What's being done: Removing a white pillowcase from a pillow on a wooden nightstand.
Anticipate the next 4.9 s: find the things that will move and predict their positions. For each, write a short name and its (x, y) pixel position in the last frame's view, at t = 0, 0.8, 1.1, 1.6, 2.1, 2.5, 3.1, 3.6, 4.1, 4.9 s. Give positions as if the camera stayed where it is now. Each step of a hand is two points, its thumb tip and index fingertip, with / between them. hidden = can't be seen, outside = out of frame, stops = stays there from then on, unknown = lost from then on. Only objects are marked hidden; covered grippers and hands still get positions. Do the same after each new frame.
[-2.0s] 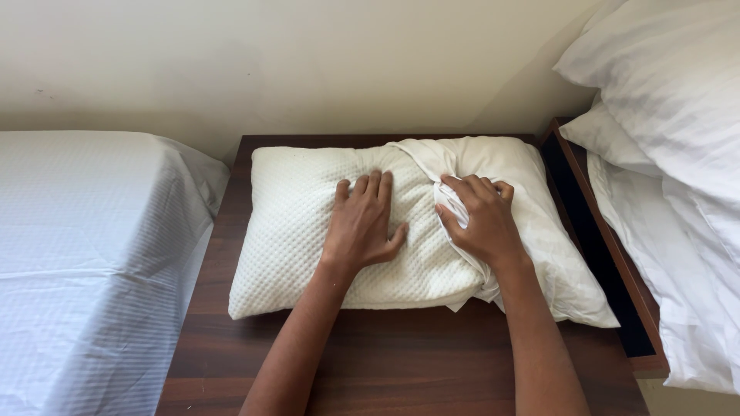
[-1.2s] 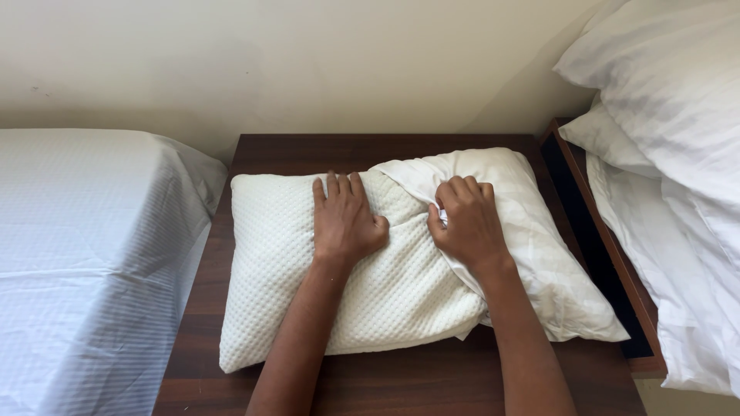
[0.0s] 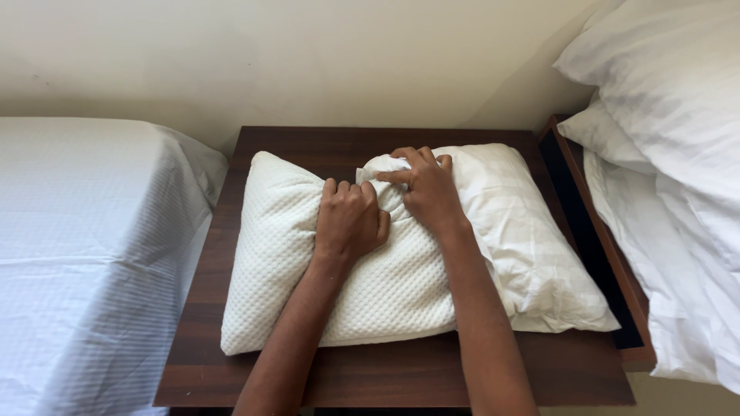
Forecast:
white quilted pillow: (387, 252) (393, 249) (395, 250) (394, 251) (393, 253) (394, 256) (397, 260) (399, 256) (397, 251) (389, 223)
white pillowcase: (513, 235) (526, 235) (531, 235) (536, 239) (535, 236) (535, 241) (541, 248) (543, 246) (542, 247) (523, 227)
left hand: (374, 211)/(362, 210) (378, 210)/(363, 215) (376, 212)/(361, 220) (373, 209)/(363, 218) (374, 210)/(362, 216) (378, 213)/(365, 219) (379, 220)/(367, 228) (386, 205)/(380, 177) (444, 258)/(396, 194) (413, 215)/(397, 188)
right hand: (408, 184)/(377, 178) (435, 163)/(429, 160) (462, 157)/(454, 155) (485, 162)/(478, 159) (429, 172)/(425, 144) (431, 178)/(442, 170) (485, 163)/(494, 161) (455, 166)/(463, 149) (448, 170)/(446, 166) (430, 174)/(459, 145)

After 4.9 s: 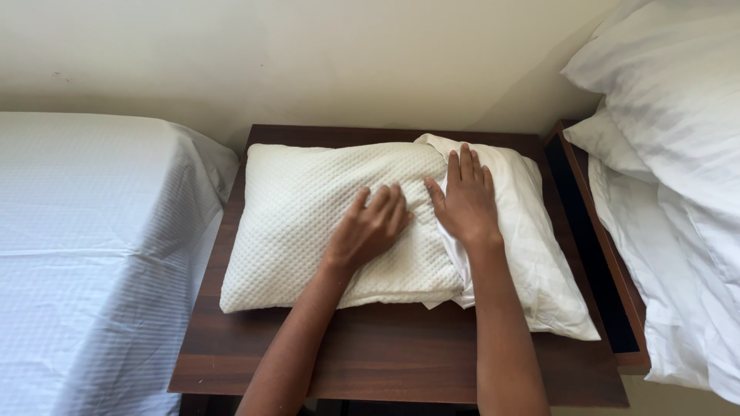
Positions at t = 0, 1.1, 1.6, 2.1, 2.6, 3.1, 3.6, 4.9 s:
white quilted pillow: (387, 225) (383, 208) (376, 191) (377, 191) (375, 186) stops
white pillowcase: (516, 232) (503, 212) (486, 190) (484, 192) (480, 186) stops
left hand: (410, 218)/(395, 191) (395, 247)/(411, 189) (406, 252)/(413, 192) (395, 228)/(405, 197) (418, 227)/(429, 198) (410, 210)/(410, 191) (388, 207)/(386, 213) (422, 224)/(425, 210)
right hand: (428, 179)/(456, 152) (430, 182)/(436, 164) (430, 187)/(435, 166) (422, 268)/(435, 180) (445, 231)/(426, 183) (440, 222)/(425, 183) (442, 216)/(420, 196) (446, 229)/(459, 176)

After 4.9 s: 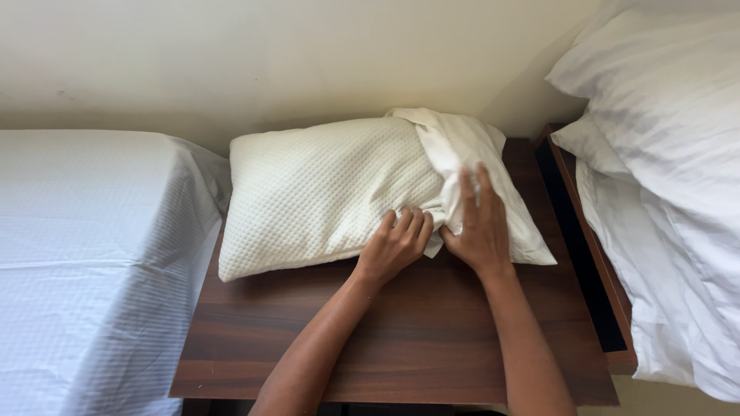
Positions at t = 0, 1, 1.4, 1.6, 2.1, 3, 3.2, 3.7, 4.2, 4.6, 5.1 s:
white quilted pillow: (368, 190) (365, 194) (369, 192) (371, 193) (368, 192) (367, 195) (367, 196) (367, 199) (350, 200) stops
white pillowcase: (475, 183) (463, 174) (468, 173) (468, 175) (466, 174) (470, 172) (470, 174) (468, 178) (451, 183) stops
left hand: (418, 225)/(420, 212) (406, 226)/(405, 233) (434, 256)/(455, 232) (444, 247)/(456, 221) (428, 235)/(443, 216) (426, 234)/(427, 235) (428, 242)/(429, 241) (424, 256)/(428, 245) (441, 255)/(449, 223) (436, 248)/(437, 241) (445, 248)/(438, 247)
right hand: (442, 230)/(453, 177) (471, 230)/(482, 200) (466, 234)/(487, 209) (459, 230)/(486, 212) (460, 236)/(488, 222) (496, 234)/(480, 207) (489, 225)/(489, 203) (491, 229)/(495, 195) (464, 241)/(458, 221) (461, 241)/(467, 220) (469, 237)/(466, 217)

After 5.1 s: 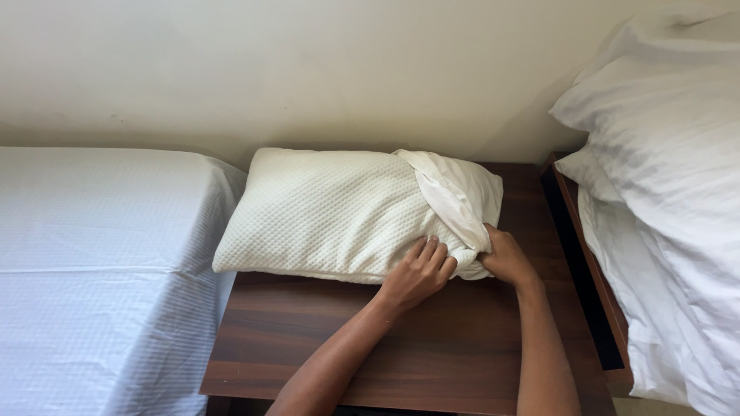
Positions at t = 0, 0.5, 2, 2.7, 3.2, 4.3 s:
left hand: (446, 263)/(439, 261) (443, 267)/(437, 267) (443, 284)/(431, 281) (473, 294)/(445, 279) (466, 289)/(462, 255) (480, 271)/(454, 232)
right hand: (472, 253)/(470, 233) (494, 248)/(485, 229) (484, 243)/(491, 240) (484, 250)/(491, 205) (479, 246)/(483, 228) (480, 254)/(474, 222)

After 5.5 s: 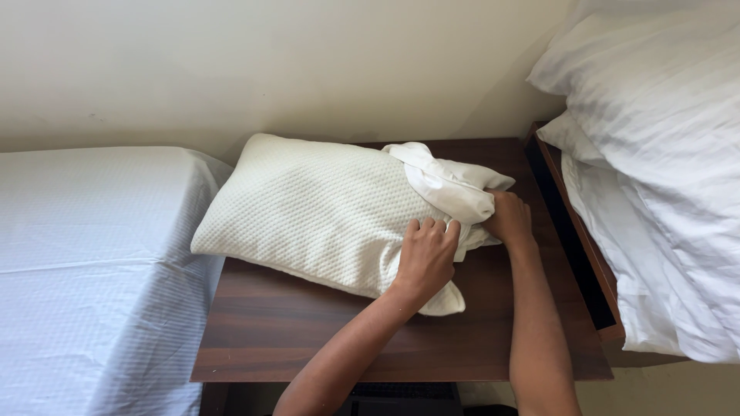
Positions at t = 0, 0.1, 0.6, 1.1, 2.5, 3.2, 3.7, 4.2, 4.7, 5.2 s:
white quilted pillow: (346, 216) (345, 218) (345, 224) (348, 225) (354, 228) (357, 230) (374, 217) (384, 219) stops
white pillowcase: (453, 187) (457, 189) (454, 186) (456, 187) (473, 178) (523, 198) stops
left hand: (434, 253)/(445, 240) (432, 257)/(442, 248) (474, 257)/(453, 213) (445, 256)/(460, 207) (449, 253)/(459, 209) (394, 201)/(392, 168) (366, 190)/(349, 156) (403, 212)/(397, 178) (361, 191)/(352, 157) (364, 199)/(349, 180)
right hand: (476, 211)/(477, 202) (480, 209)/(482, 202) (474, 215)/(504, 155) (477, 210)/(476, 186) (476, 215)/(487, 179) (504, 178)/(456, 181) (480, 183)/(482, 173) (409, 221)/(427, 176) (406, 230)/(427, 188) (412, 213)/(427, 170)

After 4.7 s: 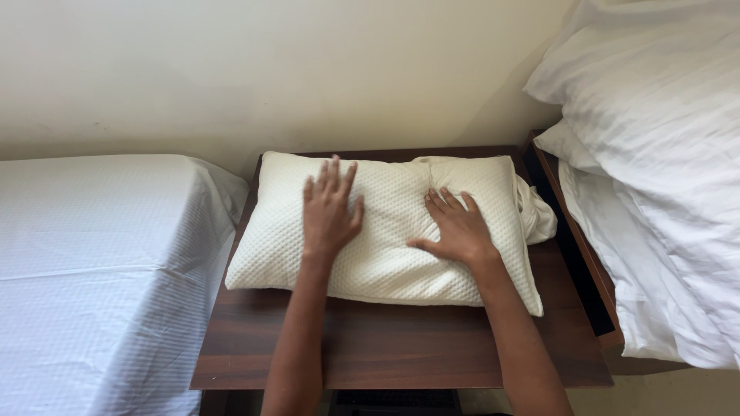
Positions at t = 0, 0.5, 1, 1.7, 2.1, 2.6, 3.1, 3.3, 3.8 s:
left hand: (363, 200)/(355, 166) (366, 208)/(351, 189) (362, 197)/(332, 169) (365, 199)/(334, 170) (353, 188)/(352, 149) (290, 192)/(266, 167) (295, 199)/(267, 191) (298, 198)/(249, 196) (313, 203)/(271, 190)
right hand: (407, 239)/(428, 197) (413, 221)/(428, 179) (425, 223)/(424, 217) (430, 209)/(447, 178) (430, 209)/(448, 178) (444, 202)/(466, 174) (464, 204)/(501, 238) (462, 204)/(501, 235) (466, 206)/(483, 206)

